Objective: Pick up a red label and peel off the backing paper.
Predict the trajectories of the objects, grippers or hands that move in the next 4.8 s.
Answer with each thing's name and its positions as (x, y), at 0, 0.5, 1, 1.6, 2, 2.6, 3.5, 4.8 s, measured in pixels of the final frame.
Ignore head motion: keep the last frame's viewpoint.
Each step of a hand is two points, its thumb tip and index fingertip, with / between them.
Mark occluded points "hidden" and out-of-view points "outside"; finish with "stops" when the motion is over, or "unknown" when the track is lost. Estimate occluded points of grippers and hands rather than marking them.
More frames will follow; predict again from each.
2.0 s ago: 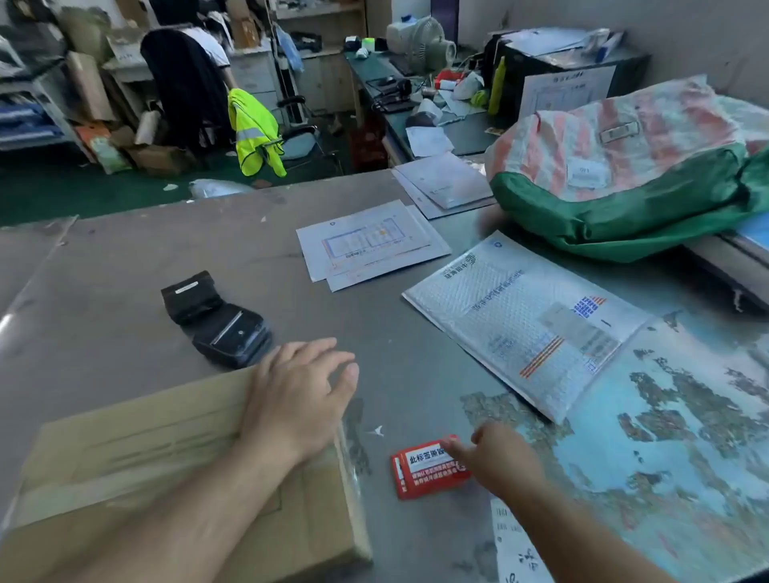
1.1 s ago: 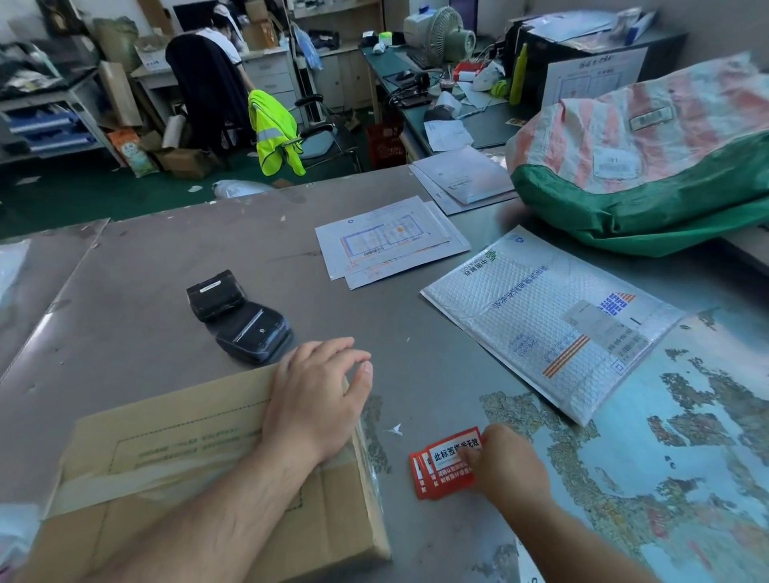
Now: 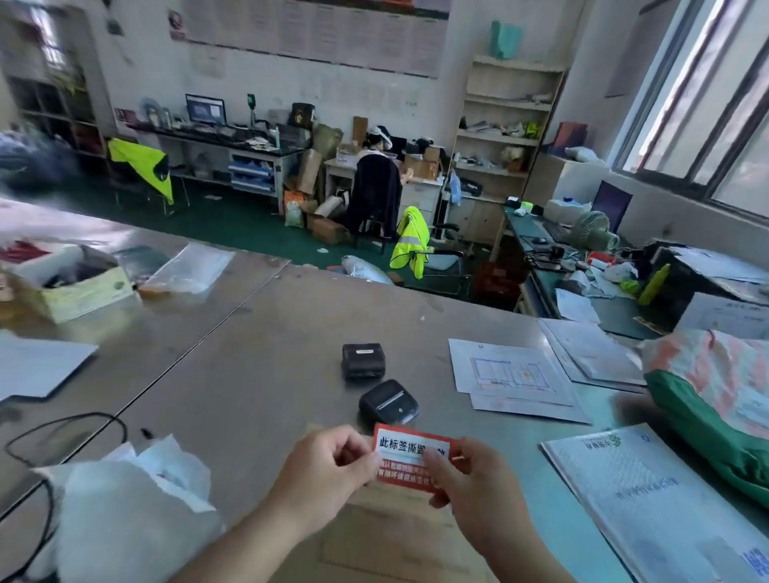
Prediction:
red and white seal label: (415, 458) (343, 456) (341, 447) (349, 448) (343, 439) (344, 438) (343, 448) (345, 461)
left hand: (378, 459)/(371, 471) (322, 449)/(313, 468) (339, 446)/(344, 459) (337, 437)/(361, 453) (329, 423)/(363, 436) (327, 424)/(365, 438) (328, 439)/(363, 445) (334, 457)/(345, 457)
right hand: (427, 452)/(425, 463) (360, 459)/(376, 442) (370, 442)/(344, 447) (374, 443)/(350, 447) (372, 436)/(348, 437) (372, 435)/(350, 437) (374, 437)/(344, 443) (372, 443)/(345, 458)

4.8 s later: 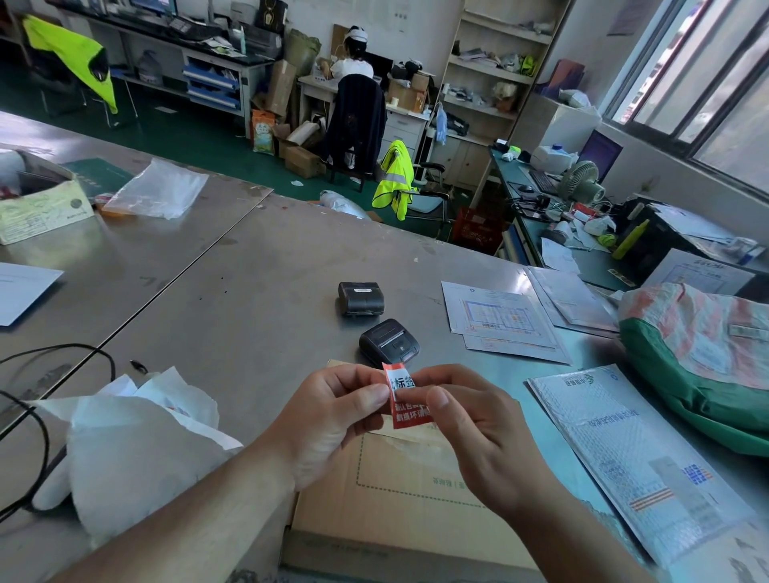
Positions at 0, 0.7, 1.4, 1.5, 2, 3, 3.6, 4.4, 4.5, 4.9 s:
red and white seal label: (406, 397) (412, 399) (412, 402) (412, 401) (417, 399) (437, 417) (431, 406) (416, 409) (431, 412) (504, 416)
white red-edged backing paper: hidden hidden hidden hidden hidden hidden (402, 399) (371, 392) (375, 394) (371, 403)
left hand: (391, 393)/(394, 393) (410, 386)/(409, 388) (409, 388)/(419, 392) (410, 388)/(419, 390) (415, 387)/(420, 390) (442, 401)/(432, 412) (391, 405)/(397, 404) (388, 393)/(397, 384) (378, 392)/(398, 381) (375, 415)/(384, 366)
right hand: (437, 380)/(398, 394) (449, 374)/(416, 400) (452, 375)/(401, 392) (452, 376)/(401, 393) (458, 382)/(404, 383) (440, 378)/(408, 397) (446, 390)/(435, 415) (443, 393)/(430, 415) (459, 395)/(454, 417) (520, 397)/(504, 403)

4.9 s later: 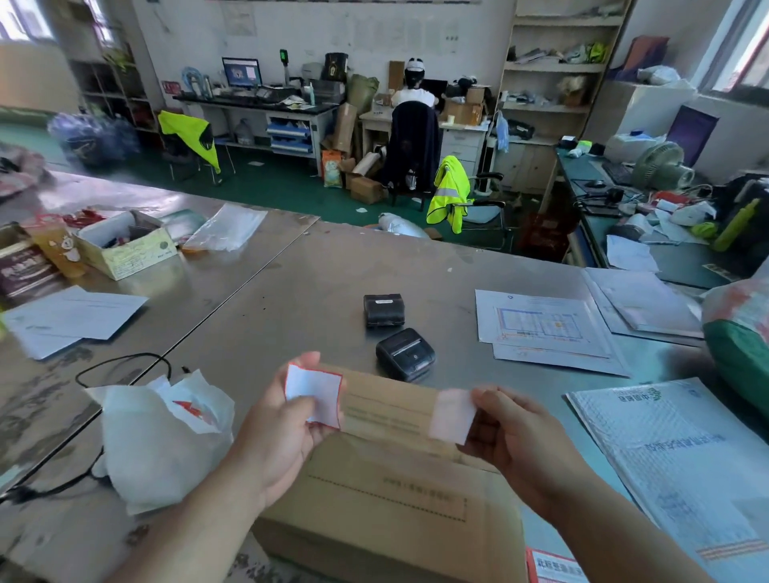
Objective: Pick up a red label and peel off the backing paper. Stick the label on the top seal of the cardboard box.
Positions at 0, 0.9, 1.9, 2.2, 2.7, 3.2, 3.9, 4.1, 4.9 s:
red and white seal label: (453, 416) (385, 399) (335, 324) (325, 382) (317, 406) (326, 420) (328, 427) stops
white red-edged backing paper: (314, 396) (333, 408) (243, 359) (247, 358) (263, 382) (279, 389) (289, 394) (292, 396) (285, 390)
left hand: (317, 407)/(329, 361) (374, 401)/(363, 408) (274, 354)/(279, 345) (270, 345)/(283, 367) (291, 386)/(269, 405) (306, 396)/(276, 412) (305, 403)/(281, 417) (305, 404)/(279, 411) (313, 388)/(274, 399)
right hand: (471, 396)/(455, 402) (408, 371)/(396, 387) (353, 332)/(349, 351) (341, 379)/(343, 397) (340, 401)/(346, 418) (344, 410)/(364, 436) (345, 412)/(367, 435) (344, 413)/(368, 437) (356, 404)/(391, 430)

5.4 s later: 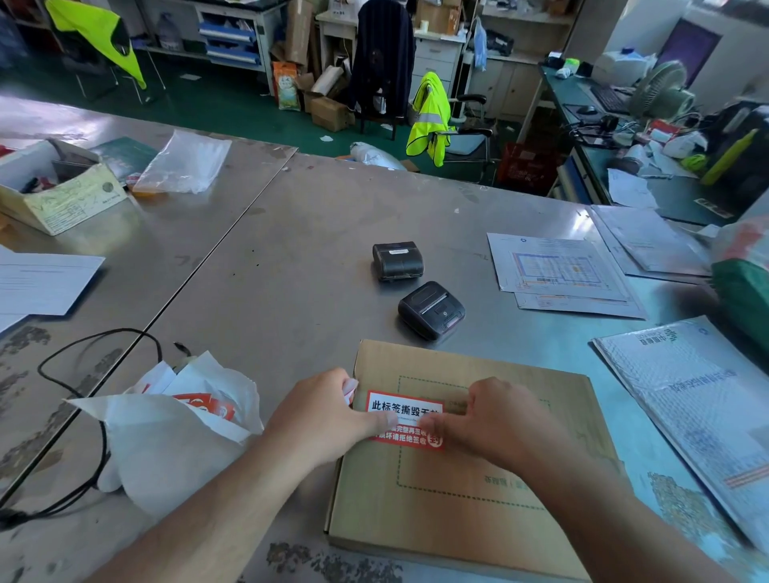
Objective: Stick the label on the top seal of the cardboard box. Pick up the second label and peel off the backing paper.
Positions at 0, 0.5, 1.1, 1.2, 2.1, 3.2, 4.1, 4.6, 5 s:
red and white seal label: (405, 421) (405, 422) (404, 421) (403, 421) (369, 404) stops
red and white seal label: hidden hidden hidden hidden (735, 577) (628, 527) (761, 493) (647, 467) (583, 432)
white red-edged backing paper: (350, 389) (349, 390) (349, 394) (350, 399) (580, 438) (592, 456) (631, 458) (536, 444) (488, 415)
left hand: (395, 407)/(340, 400) (394, 430)/(345, 405) (400, 436)/(342, 408) (402, 439)/(341, 409) (618, 421)/(584, 449) (619, 440)/(588, 463) (682, 440)/(672, 461) (576, 439)/(577, 472) (527, 409)/(533, 445)
right hand: (418, 415)/(472, 424) (424, 446)/(473, 426) (424, 446)/(477, 429) (428, 451)/(478, 430) (689, 477)/(734, 512) (634, 516)/(663, 537) (752, 472)/(741, 479) (636, 442)/(642, 446) (570, 405)/(580, 411)

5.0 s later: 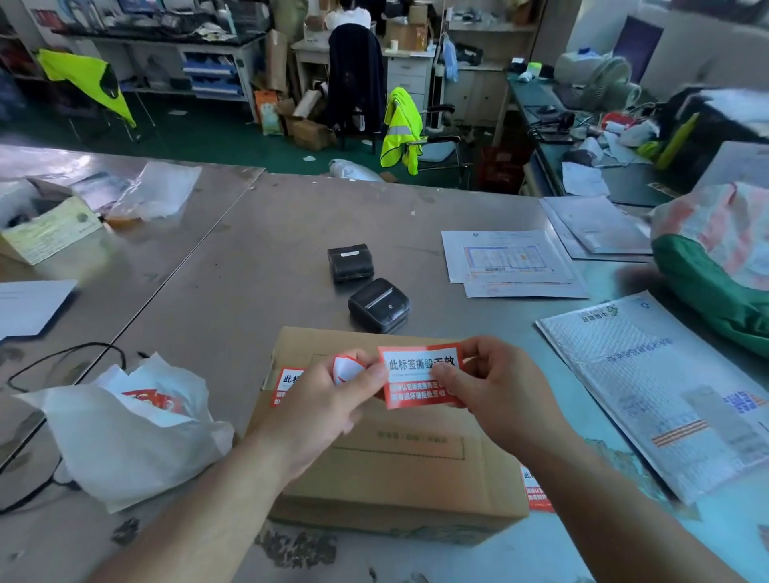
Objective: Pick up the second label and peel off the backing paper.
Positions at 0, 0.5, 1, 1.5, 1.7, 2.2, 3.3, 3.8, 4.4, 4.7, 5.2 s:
red and white seal label: (422, 375) (390, 361) (380, 358) (386, 360) (391, 361) (399, 360) (412, 359) (419, 355) (432, 366) (433, 362) (437, 372)
white red-edged backing paper: (347, 369) (337, 351) (327, 349) (331, 352) (338, 353) (341, 354) (361, 355) (377, 350) (394, 356) (397, 357) (400, 363)
left hand: (388, 364)/(381, 390) (371, 348)/(372, 364) (363, 337)/(371, 372) (370, 350)/(393, 362) (381, 347)/(400, 359) (384, 356)/(400, 364) (409, 360)/(414, 370) (425, 354)/(424, 363) (431, 355)/(428, 367) (439, 353)/(429, 368) (439, 361)/(430, 376)
right hand: (435, 360)/(443, 365) (415, 366)/(400, 363) (410, 372)/(384, 361) (411, 377)/(387, 362) (415, 380)/(389, 363) (427, 372)/(399, 360) (434, 373)/(420, 370) (435, 367)/(420, 374) (466, 324)/(421, 358) (457, 330)/(417, 353) (444, 349)/(416, 365)

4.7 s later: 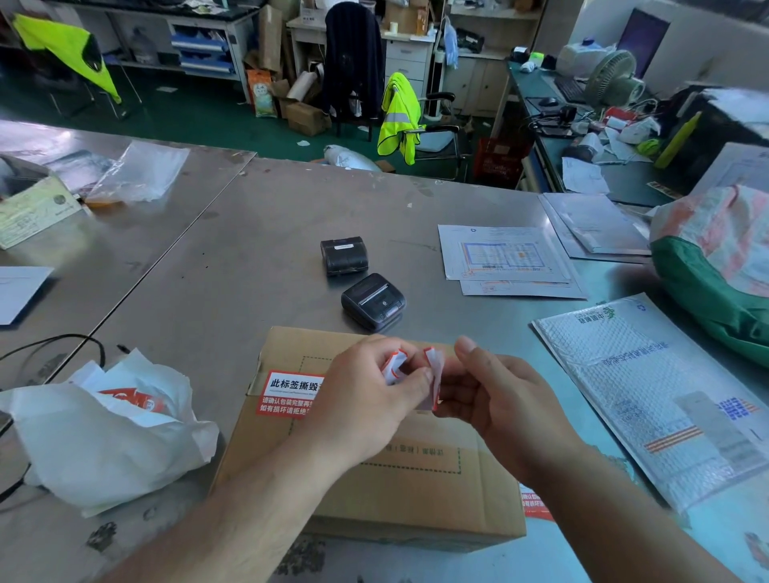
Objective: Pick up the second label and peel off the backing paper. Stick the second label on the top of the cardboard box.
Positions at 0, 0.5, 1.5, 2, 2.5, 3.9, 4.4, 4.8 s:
red and white seal label: (433, 377) (437, 387) (416, 386) (411, 378) (410, 365) (354, 351) (336, 342) (353, 342)
white red-edged backing paper: (393, 368) (396, 374) (349, 365) (306, 358) (226, 355) (285, 370) (265, 382) (277, 379)
white red-edged backing paper: hidden hidden (393, 380) (348, 370) (234, 356) (289, 374) (273, 383) (281, 381)
left hand: (438, 365)/(428, 381) (438, 373)/(428, 389) (390, 352)/(396, 384) (347, 359)/(361, 362) (274, 331)/(273, 319) (339, 352)/(339, 364) (324, 355)/(338, 353) (335, 351)/(338, 360)
right hand: (459, 341)/(415, 364) (444, 360)/(413, 375) (428, 363)/(429, 388) (434, 370)/(430, 382) (434, 348)/(424, 358) (414, 336)/(404, 353) (364, 371)/(358, 398) (388, 358)/(383, 383)

